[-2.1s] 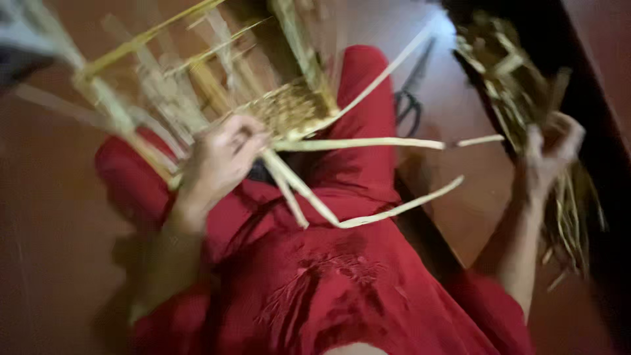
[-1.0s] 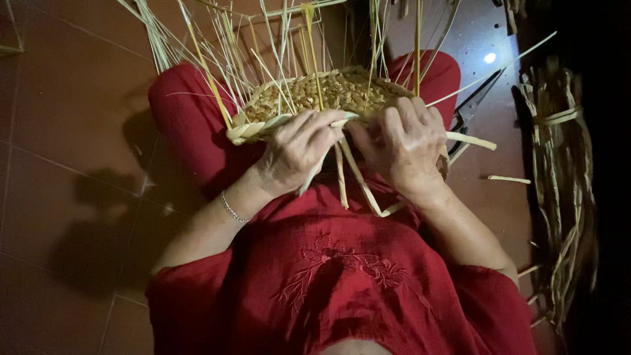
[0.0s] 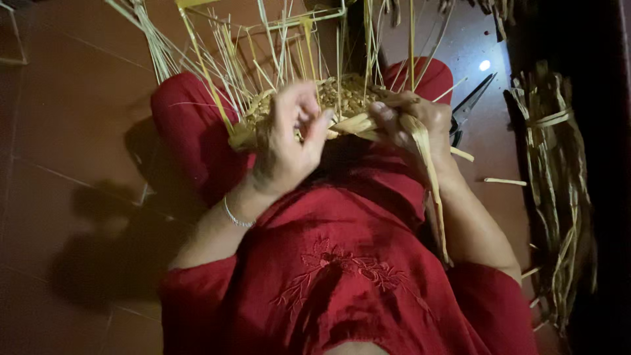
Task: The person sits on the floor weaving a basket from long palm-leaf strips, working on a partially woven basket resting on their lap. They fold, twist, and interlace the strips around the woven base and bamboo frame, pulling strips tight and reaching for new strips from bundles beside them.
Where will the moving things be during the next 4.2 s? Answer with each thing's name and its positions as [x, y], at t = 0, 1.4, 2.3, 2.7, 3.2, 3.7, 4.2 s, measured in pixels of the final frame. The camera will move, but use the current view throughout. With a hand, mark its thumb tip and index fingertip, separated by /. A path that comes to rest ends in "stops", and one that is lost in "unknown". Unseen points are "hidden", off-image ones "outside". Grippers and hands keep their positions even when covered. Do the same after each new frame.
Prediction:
partly woven basket with yellow frame: [320, 101] [311, 98] [317, 102] [316, 101] [310, 98] [308, 96] [304, 104]
long pale palm-leaf strip: [430, 173] [547, 115] [515, 247] [429, 206] [405, 184] stops
left hand: [337, 112]/[323, 78] [363, 132]/[365, 109] [361, 131]/[356, 126] [361, 113]/[350, 112] [359, 106]/[355, 79] [359, 103]/[360, 99] [368, 107]/[364, 103]
right hand: [379, 108]/[383, 106] [379, 138]/[400, 95] [398, 153]/[394, 131] [393, 119]/[413, 125] [421, 111]/[416, 111] [376, 59]/[379, 56] [401, 87]/[421, 97]

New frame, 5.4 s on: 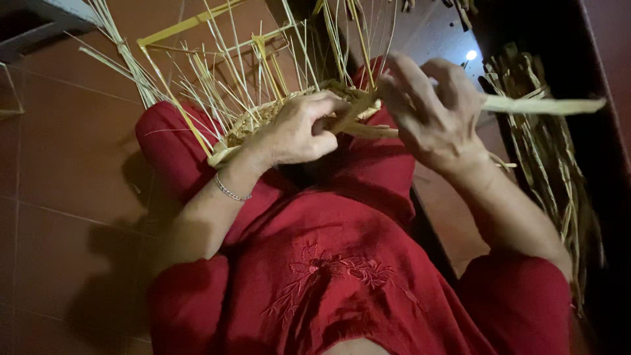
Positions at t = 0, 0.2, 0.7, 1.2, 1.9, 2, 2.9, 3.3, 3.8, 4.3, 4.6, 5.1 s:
long pale palm-leaf strip: [523, 105] [522, 105] [516, 108] [479, 138] [383, 114] [388, 112] [543, 53] [360, 20] [326, 3] [364, 25] [367, 22] [400, 80]
left hand: [325, 132]/[335, 120] [349, 131]/[331, 124] [339, 109]/[337, 102] [344, 119]/[339, 112] [344, 92]/[337, 93] [343, 96]/[338, 88] [362, 97]/[356, 92] [343, 78]/[338, 65] [352, 77]/[349, 79] [367, 81]/[353, 85] [362, 82]/[351, 86] [370, 82]/[356, 93]
right hand: [391, 91]/[388, 81] [390, 77]/[394, 68] [393, 90]/[396, 81] [363, 98]/[388, 92] [384, 123]/[401, 118] [375, 150]/[391, 127] [392, 66]/[384, 68] [370, 62]/[362, 52] [368, 50]/[357, 53] [420, 43]/[406, 56] [423, 26]/[408, 41] [449, 27]/[436, 37]

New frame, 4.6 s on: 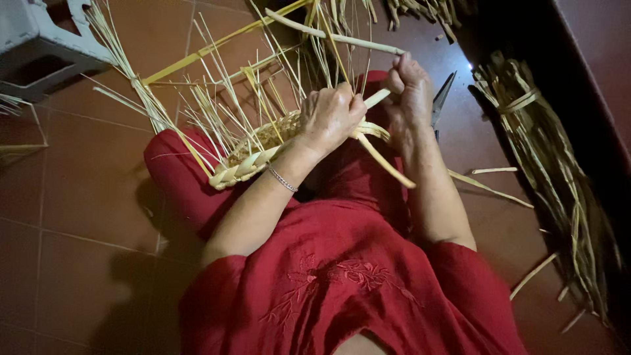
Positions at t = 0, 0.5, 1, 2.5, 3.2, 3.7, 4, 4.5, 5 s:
partly woven basket with yellow frame: [281, 130] [280, 129] [275, 130] [267, 132] [266, 131] [268, 133] [273, 128] [270, 125] [265, 123]
long pale palm-leaf strip: [355, 41] [392, 90] [432, 76] [182, 107] [165, 99] [233, 184] [322, 235] [334, 227] [339, 222]
tapered palm-leaf strip: hidden hidden [440, 165] [404, 144] [462, 85] [440, 53] [368, 42] [318, 36] [319, 31]
left hand: [357, 96]/[347, 101] [363, 95]/[352, 106] [364, 93]/[352, 105] [350, 94]/[351, 98] [334, 90]/[341, 94] [332, 103]/[338, 109] [358, 147]/[352, 133] [325, 131]/[342, 112] [336, 105]/[327, 87]
right hand: [408, 40]/[395, 55] [432, 38]/[421, 48] [564, 54]/[527, 57] [396, 99]/[390, 97] [355, 112]/[355, 98] [367, 100]/[359, 96] [351, 96]/[349, 87] [344, 81]/[334, 82] [341, 83]/[339, 66]

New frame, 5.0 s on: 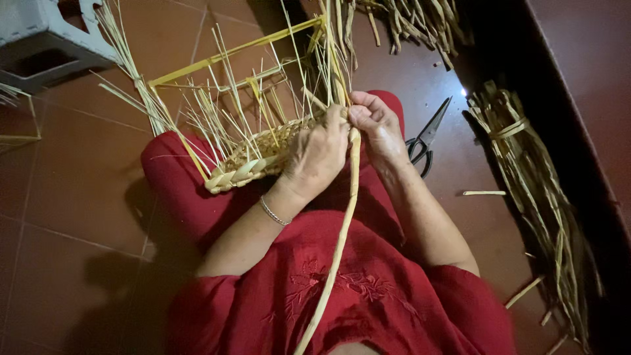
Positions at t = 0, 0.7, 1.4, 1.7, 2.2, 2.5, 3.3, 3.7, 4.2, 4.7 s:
partly woven basket with yellow frame: [278, 138] [274, 138] [288, 140] [289, 144] [288, 139] [287, 139] [290, 139] [294, 140] [311, 145] [310, 148]
long pale palm-leaf strip: [342, 237] [343, 245] [363, 251] [367, 250] [328, 226] [276, 73] [239, 178] [239, 189] [287, 176] [276, 180]
tapered palm-leaf strip: [335, 59] [335, 83] [239, 163] [247, 194] [247, 178] [227, 196] [336, 183] [317, 197] [315, 201] [306, 202]
left hand: [346, 126]/[339, 110] [342, 141]/[328, 97] [271, 187]/[287, 199] [178, 221]/[208, 218] [303, 195]/[302, 188] [334, 138]/[335, 142] [339, 160]/[336, 146] [309, 170]/[303, 173] [288, 178]/[286, 175] [276, 181]/[270, 178]
right hand: [352, 107]/[351, 91] [354, 111]/[354, 107] [360, 116]/[368, 110] [364, 118]/[369, 106] [368, 138]/[358, 127] [370, 129]/[367, 124] [353, 149]/[346, 138] [352, 132]/[356, 142] [382, 134]/[394, 119] [518, 162]/[531, 153]

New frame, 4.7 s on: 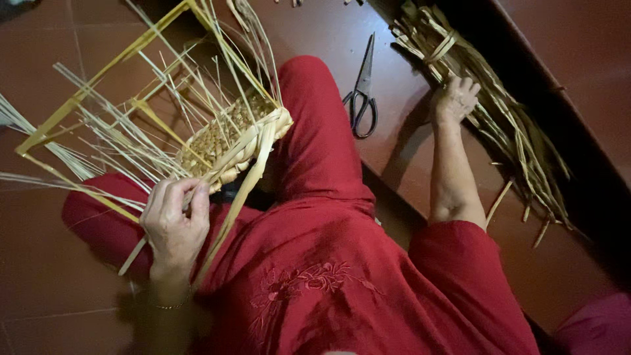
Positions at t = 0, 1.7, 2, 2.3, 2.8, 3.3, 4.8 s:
partly woven basket with yellow frame: [225, 136] [192, 132] [188, 120] [187, 128] [188, 130] [187, 124] [184, 124]
long pale palm-leaf strip: [202, 183] [182, 176] [132, 227] [130, 224] [116, 231] hidden hidden
tapered palm-leaf strip: [245, 192] [215, 211] [227, 190] [262, 134] [257, 142] [201, 247] hidden
long bent palm-leaf strip: hidden hidden [21, 247] [101, 219] [107, 226] [99, 233] [110, 259]
right hand: [444, 67]/[453, 54] [265, 90]/[261, 85] [265, 99]/[264, 99] [266, 108]/[266, 101] [252, 90]/[243, 62] [253, 125]/[235, 106] [250, 106]/[237, 95]

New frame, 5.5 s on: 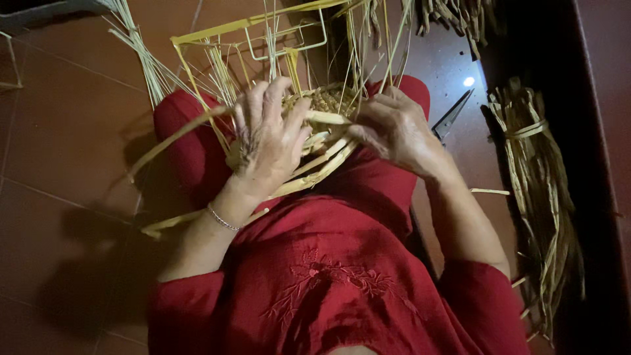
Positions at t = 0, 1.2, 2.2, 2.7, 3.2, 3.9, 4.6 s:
partly woven basket with yellow frame: [311, 106] [300, 113] [295, 112] [303, 108] [304, 110] [300, 107] [306, 100]
tapered palm-leaf strip: [311, 179] hidden hidden [279, 188] [302, 164] hidden hidden
long bent palm-leaf strip: [202, 214] [174, 202] [150, 73] [184, 133] [194, 165] [173, 165] [275, 153]
left hand: [308, 125]/[305, 109] [303, 165]/[299, 159] [324, 137]/[323, 137] [283, 137]/[273, 125] [294, 160]/[275, 148] [275, 119]/[270, 117] [301, 93]/[309, 66]
right hand: [351, 131]/[357, 122] [358, 135]/[347, 119] [346, 119]/[347, 110] [337, 123]/[344, 122] [335, 108]/[342, 82] [325, 134]/[322, 114] [322, 109]/[321, 100]

